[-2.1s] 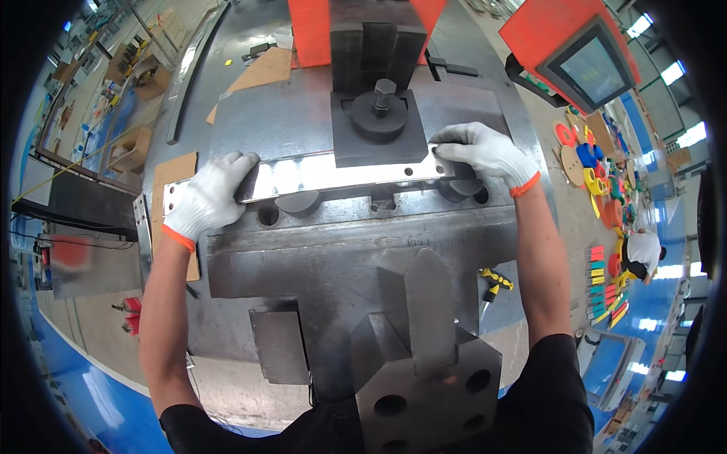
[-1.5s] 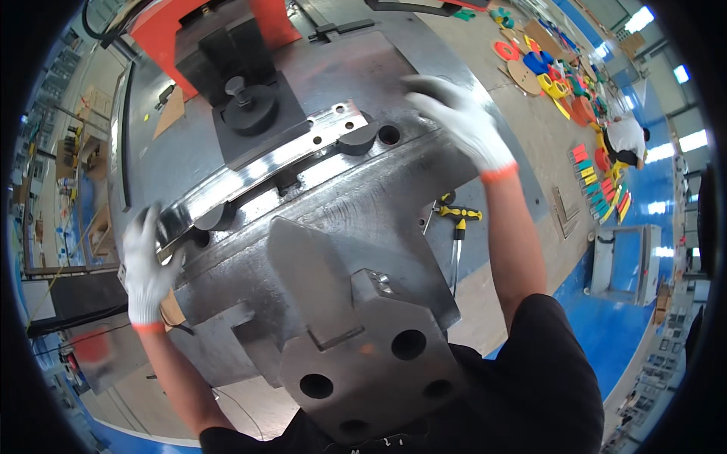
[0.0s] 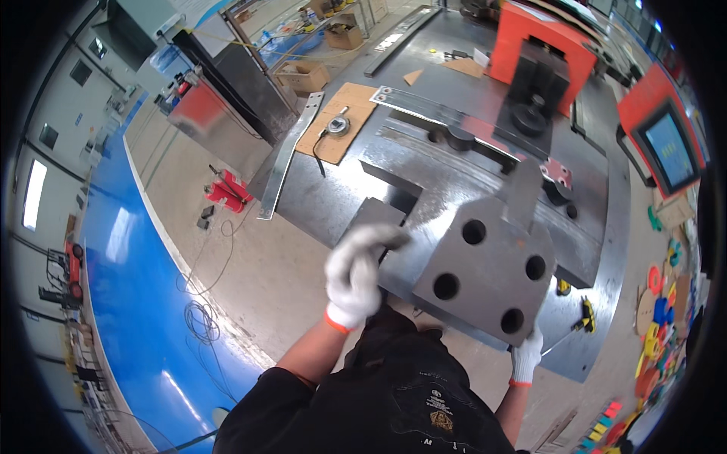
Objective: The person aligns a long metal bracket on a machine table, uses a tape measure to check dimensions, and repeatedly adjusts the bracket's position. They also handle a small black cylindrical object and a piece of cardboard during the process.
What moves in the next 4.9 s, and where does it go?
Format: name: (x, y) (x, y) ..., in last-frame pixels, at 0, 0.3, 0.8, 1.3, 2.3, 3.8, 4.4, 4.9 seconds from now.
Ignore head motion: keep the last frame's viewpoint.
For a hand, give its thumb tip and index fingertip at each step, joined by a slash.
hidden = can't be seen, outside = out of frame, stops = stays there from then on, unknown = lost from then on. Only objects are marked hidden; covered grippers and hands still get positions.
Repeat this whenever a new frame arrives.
tape measure with green blade: (337, 125) (337, 125) (337, 125) (337, 125) (340, 120) (480, 128) (460, 119) (447, 121)
white marker pen: (340, 115) (340, 115) (332, 122) (360, 214) (457, 404) (596, 201) (600, 210) (510, 140)
small white marker cap: (345, 109) (345, 109) (329, 109) (319, 195) hidden hidden (348, 162) (348, 162)
left hand: (367, 249)/(392, 233) (308, 140)/(304, 136) (324, 136)/(318, 134) (327, 217)/(329, 206) (352, 126)/(340, 116) (356, 97)/(361, 92) (368, 93)/(369, 92) (368, 93)/(370, 92)
right hand: (520, 324)/(520, 324) (458, 369)/(454, 376) (345, 261)/(344, 253) (352, 194)/(341, 195) (391, 447)/(430, 402) (579, 186)/(586, 177) (583, 191)/(593, 185) (495, 118)/(484, 120)

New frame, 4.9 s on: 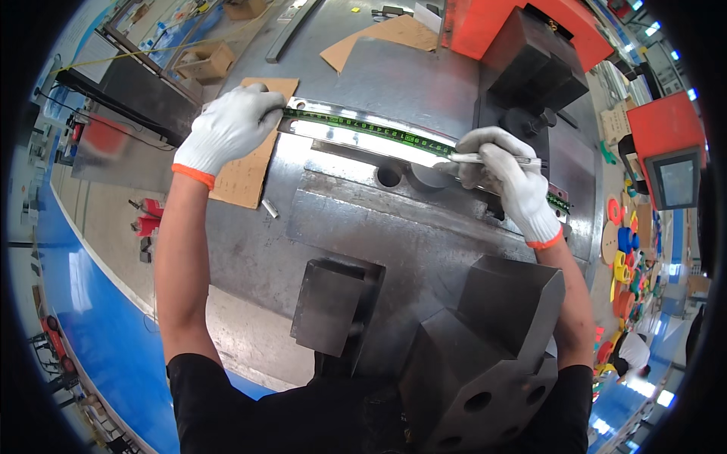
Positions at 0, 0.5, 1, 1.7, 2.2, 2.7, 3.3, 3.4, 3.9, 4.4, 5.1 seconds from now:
tape measure with green blade: (398, 135) (389, 134) (390, 134) (413, 142) (425, 151) (423, 150) (420, 148) (419, 150) (197, 218) (243, 271) (243, 271)
white marker pen: (493, 160) (464, 161) (464, 160) (569, 182) (581, 221) (570, 215) (569, 216) (583, 217) (594, 302) (603, 338) outside
small white marker cap: (269, 209) (269, 209) (269, 209) (269, 209) (269, 209) (269, 209) (269, 209) (269, 209) (269, 209) (272, 209) outside
right hand: (482, 146)/(463, 145) (441, 156)/(436, 145) (438, 155)/(433, 146) (563, 172)/(552, 160) (555, 204)/(553, 198) (540, 198)/(537, 193) (543, 198)/(540, 193) (564, 203)/(560, 197) (601, 312)/(597, 296) (623, 339)/(609, 319) outside

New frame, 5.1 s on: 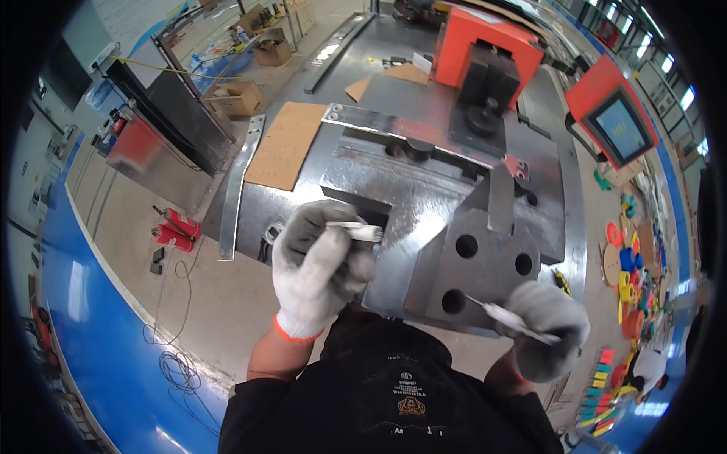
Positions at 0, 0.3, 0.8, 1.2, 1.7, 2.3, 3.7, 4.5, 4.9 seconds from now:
long shiny metal bracket with holes: (432, 134) (432, 134) (432, 134) (432, 134) (423, 149) (423, 156) stops
white marker pen: (513, 321) (517, 330) (507, 365) (595, 318) (536, 291) (525, 274) stops
small white marker cap: (361, 233) (440, 286) (511, 343) (597, 301) hidden hidden hidden hidden hidden
left hand: (332, 230)/(347, 212) (398, 269)/(417, 255) (482, 319)/(499, 322) (413, 204)/(434, 161) (320, 122)/(319, 126) (314, 113)/(319, 119) (303, 112)/(305, 113) (301, 109)/(304, 113) (299, 112)/(301, 117)
right hand: (572, 343)/(530, 327) (566, 349)/(519, 317) (509, 397)/(498, 383) (553, 346)/(564, 334) (523, 292)/(547, 276) (498, 188)/(530, 176) (506, 198)/(523, 159) stops

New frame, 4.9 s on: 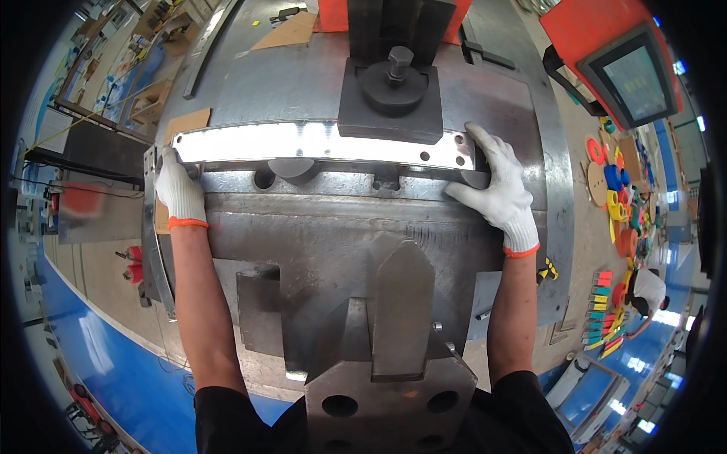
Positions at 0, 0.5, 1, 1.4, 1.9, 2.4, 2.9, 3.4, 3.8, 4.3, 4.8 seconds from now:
left hand: (166, 147)/(174, 149) (165, 150)/(171, 150) (167, 147)/(176, 152) (165, 149)/(174, 154) (165, 150)/(171, 146) (165, 148)/(173, 151) (172, 143)/(162, 142) (282, 108)/(268, 121) stops

